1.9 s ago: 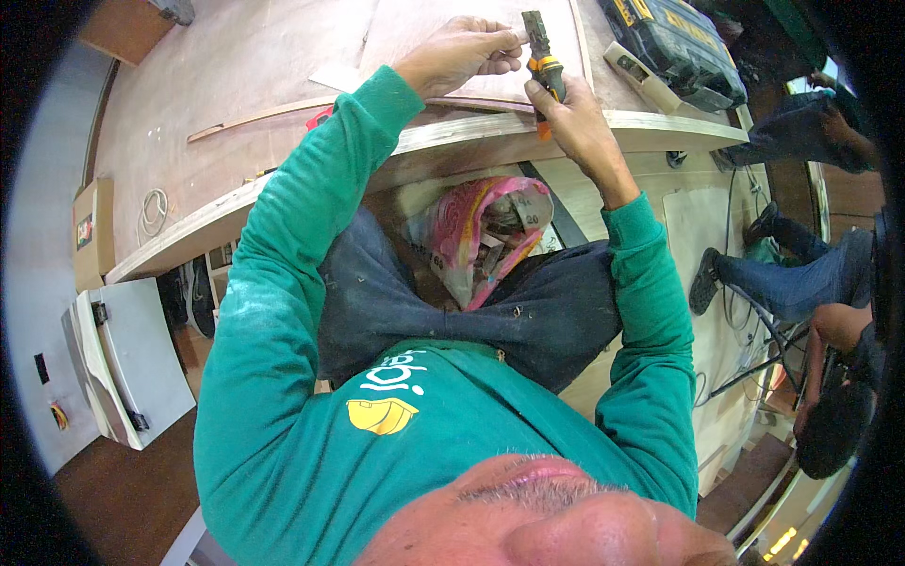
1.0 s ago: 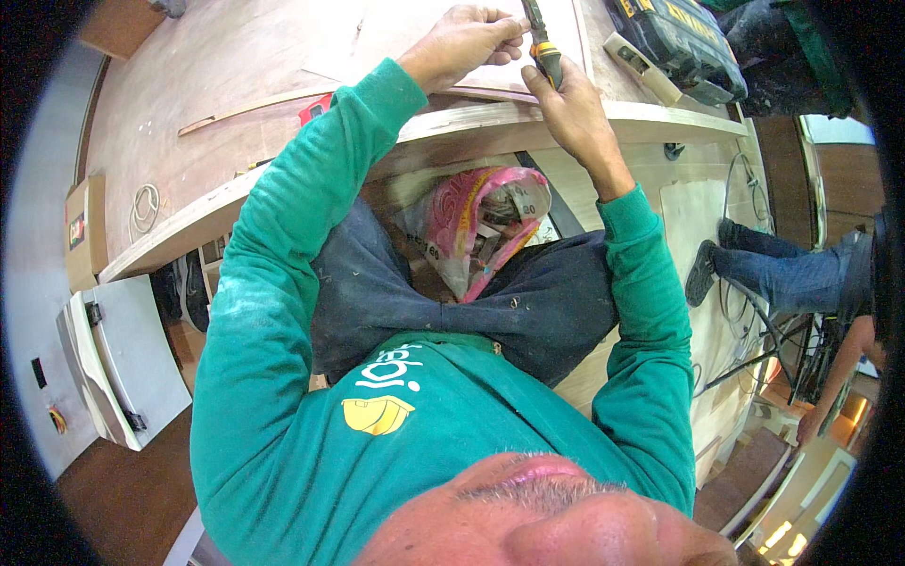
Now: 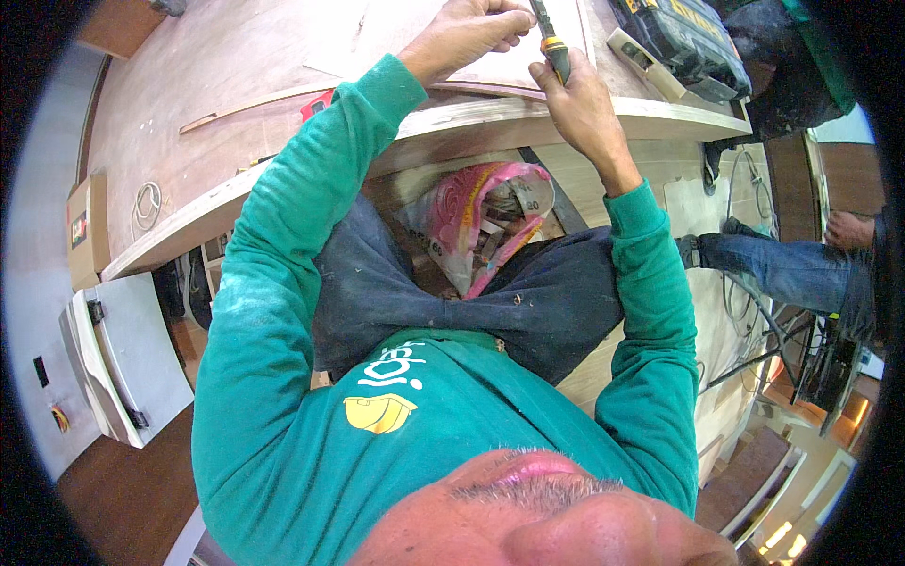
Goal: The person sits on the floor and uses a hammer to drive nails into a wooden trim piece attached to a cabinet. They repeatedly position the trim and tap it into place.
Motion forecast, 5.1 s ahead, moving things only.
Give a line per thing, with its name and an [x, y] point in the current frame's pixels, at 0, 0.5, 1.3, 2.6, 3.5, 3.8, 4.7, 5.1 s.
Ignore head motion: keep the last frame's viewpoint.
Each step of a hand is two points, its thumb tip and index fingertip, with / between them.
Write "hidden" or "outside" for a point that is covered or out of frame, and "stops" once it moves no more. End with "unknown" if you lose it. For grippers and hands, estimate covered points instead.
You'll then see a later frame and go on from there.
pliers with yellow and black handles: [553, 45] [548, 42] [540, 41] [559, 97] [634, 87] [622, 79] [642, 98] [642, 98]
long thin wooden trim strip: [314, 86] [314, 86] [314, 86] [353, 92] stops
left hand: [528, 14]/[526, 26] [526, 14]/[522, 33] [517, 21]/[513, 39] [531, 86]/[510, 76] [509, 52]/[503, 48] [523, 52]/[515, 46] [537, 40]/[536, 41] [474, 11]/[476, 8]
right hand: [535, 67]/[554, 62] [531, 73]/[550, 62] [531, 81]/[547, 92] [553, 121]/[566, 132] [627, 101]/[651, 94] [626, 66]/[637, 60] [581, 45]/[573, 41] [626, 156]/[610, 145]

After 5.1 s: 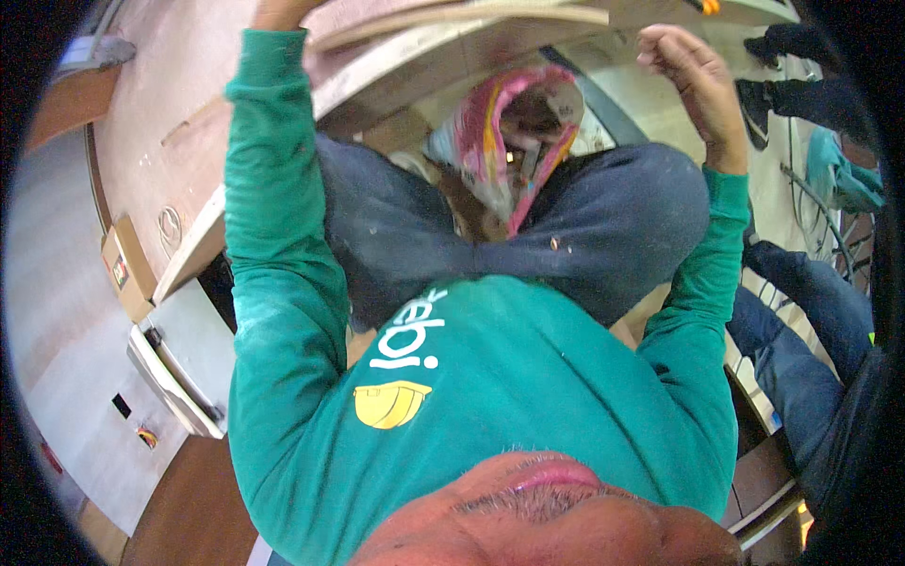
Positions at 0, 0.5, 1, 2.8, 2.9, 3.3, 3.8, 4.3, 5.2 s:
long thin wooden trim strip: [371, 27] [371, 27] [371, 27] [371, 27] [371, 27] [371, 27] [313, 49] [311, 46] [305, 53]
left hand: outside [503, 26]/[510, 13] [513, 47]/[520, 34] [514, 54]/[516, 37] [516, 54]/[517, 35] [524, 68]/[529, 42] [496, 25]/[540, 16] [567, 11]/outside [541, 5]/outside
right hand: [668, 47]/[645, 34] [548, 116]/[533, 104] [527, 104]/[520, 90] unknown

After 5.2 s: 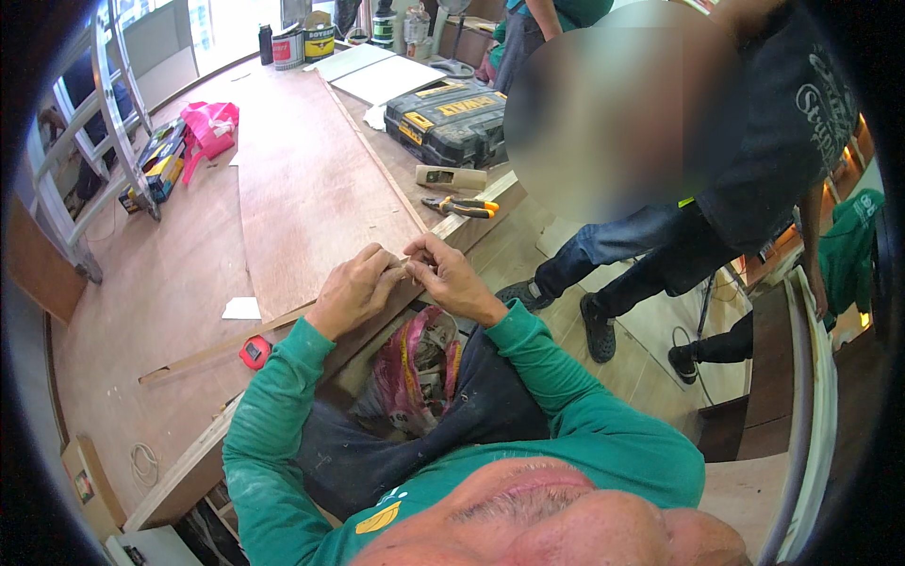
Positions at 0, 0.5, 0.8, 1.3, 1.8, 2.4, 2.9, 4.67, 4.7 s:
pliers with yellow and black handles: [460, 207] [460, 207] [460, 207] [460, 207] [460, 207] [460, 207] [460, 207] [402, 235] [402, 235]
small metal nail: [403, 260] [401, 258] [401, 260] [402, 262] [394, 253] [384, 243] [362, 231] [386, 223] [388, 224]
left hand: [399, 273]/[395, 267] [393, 269]/[390, 263] [379, 255]/[376, 253] [398, 267]/[391, 267] [392, 266]/[386, 266] [379, 251]/[374, 252] [359, 239]/[356, 241] [384, 221]/[387, 228] [385, 223]/[388, 228]
right hand: [412, 264]/[410, 256] [407, 263]/[405, 253] [418, 252]/[416, 240] [412, 260]/[413, 256] [421, 249]/[421, 244] [437, 259]/[437, 255] [477, 215]/[480, 208] [401, 255]/[396, 256] [400, 254]/[396, 256]

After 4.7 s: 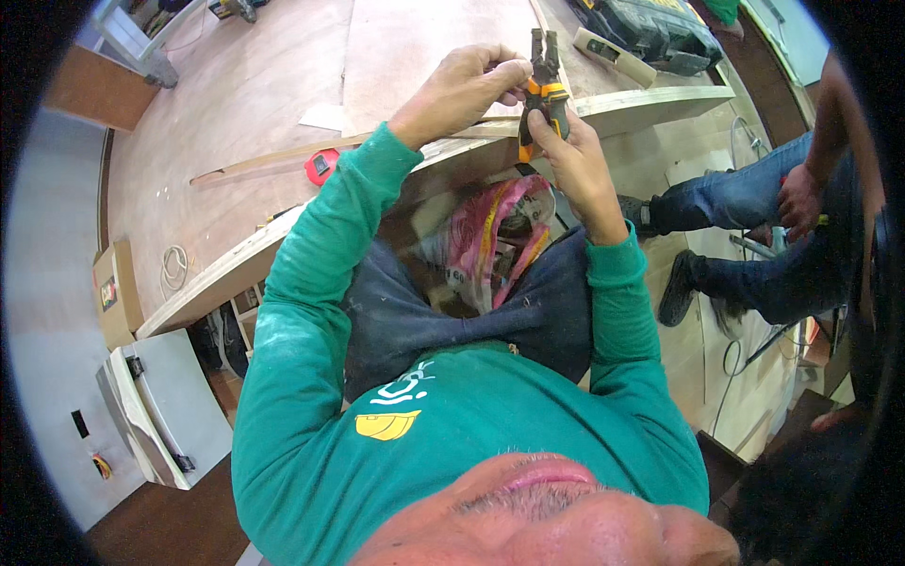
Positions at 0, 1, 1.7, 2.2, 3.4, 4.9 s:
left hand: [528, 67]/[528, 76] [521, 71]/[527, 83] [522, 72]/[522, 80] [518, 74]/[520, 82] [500, 53]/[509, 64] [532, 119]/[503, 106]
right hand: [534, 110]/[526, 110] [529, 124]/[535, 117] [528, 122]/[537, 115] [530, 129]/[566, 89] [527, 108]/[544, 111] [529, 130]/[542, 134]

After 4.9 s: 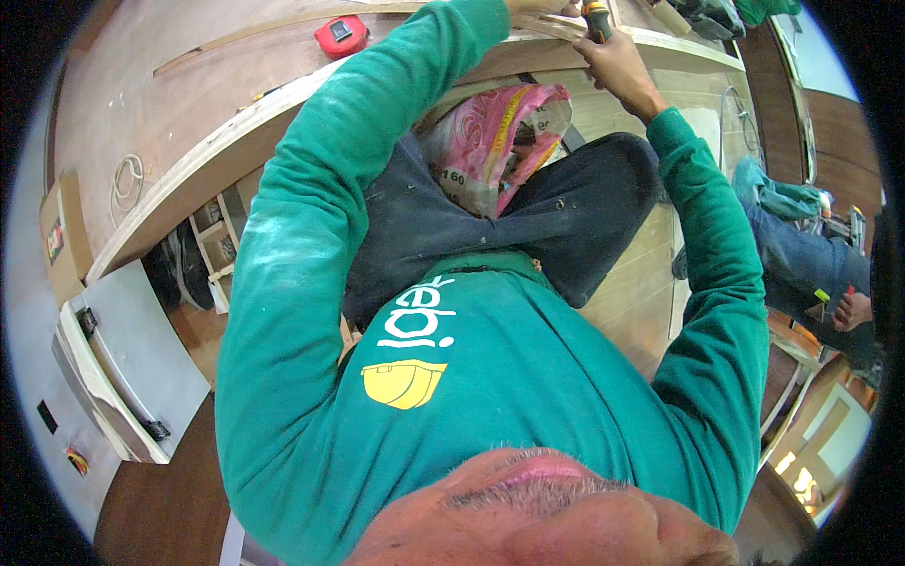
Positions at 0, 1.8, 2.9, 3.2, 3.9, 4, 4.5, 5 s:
pliers with yellow and black handles: [595, 14] hidden [614, 3] [613, 2] [613, 9] [609, 12] hidden hidden
left hand: [585, 30]/[553, 11] outside outside outside outside outside outside outside
right hand: [577, 40]/[585, 47] outside [609, 5]/outside [609, 9]/outside [606, 9]/outside [600, 16]/[596, 13] [630, 16]/[630, 17] [641, 19]/[640, 17]

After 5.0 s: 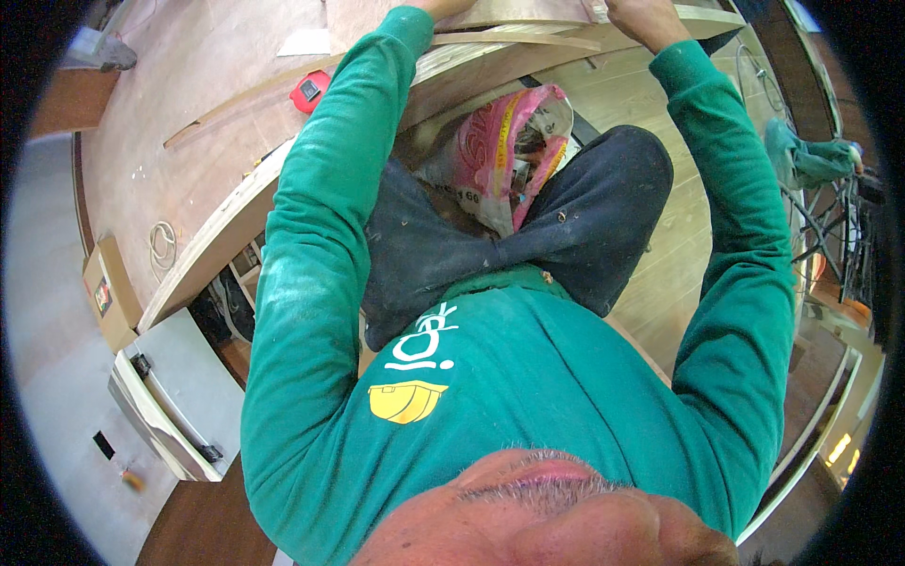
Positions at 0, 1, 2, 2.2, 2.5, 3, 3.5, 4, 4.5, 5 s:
left hand: outside outside outside [523, 22]/[526, 5] [533, 26]/[537, 12] [534, 23]/[536, 3] [536, 17]/[535, 7] [535, 19]/[537, 7] [541, 21]/[538, 15] [541, 20]/[540, 15]
right hand: outside [615, 3]/outside [672, 77]/[689, 75] [634, 189]/[644, 187] [603, 213]/[615, 207] [601, 208]/[615, 204] [618, 177]/[627, 173] [612, 21]/[604, 3] [595, 20]/[591, 11] [597, 24]/[592, 12]

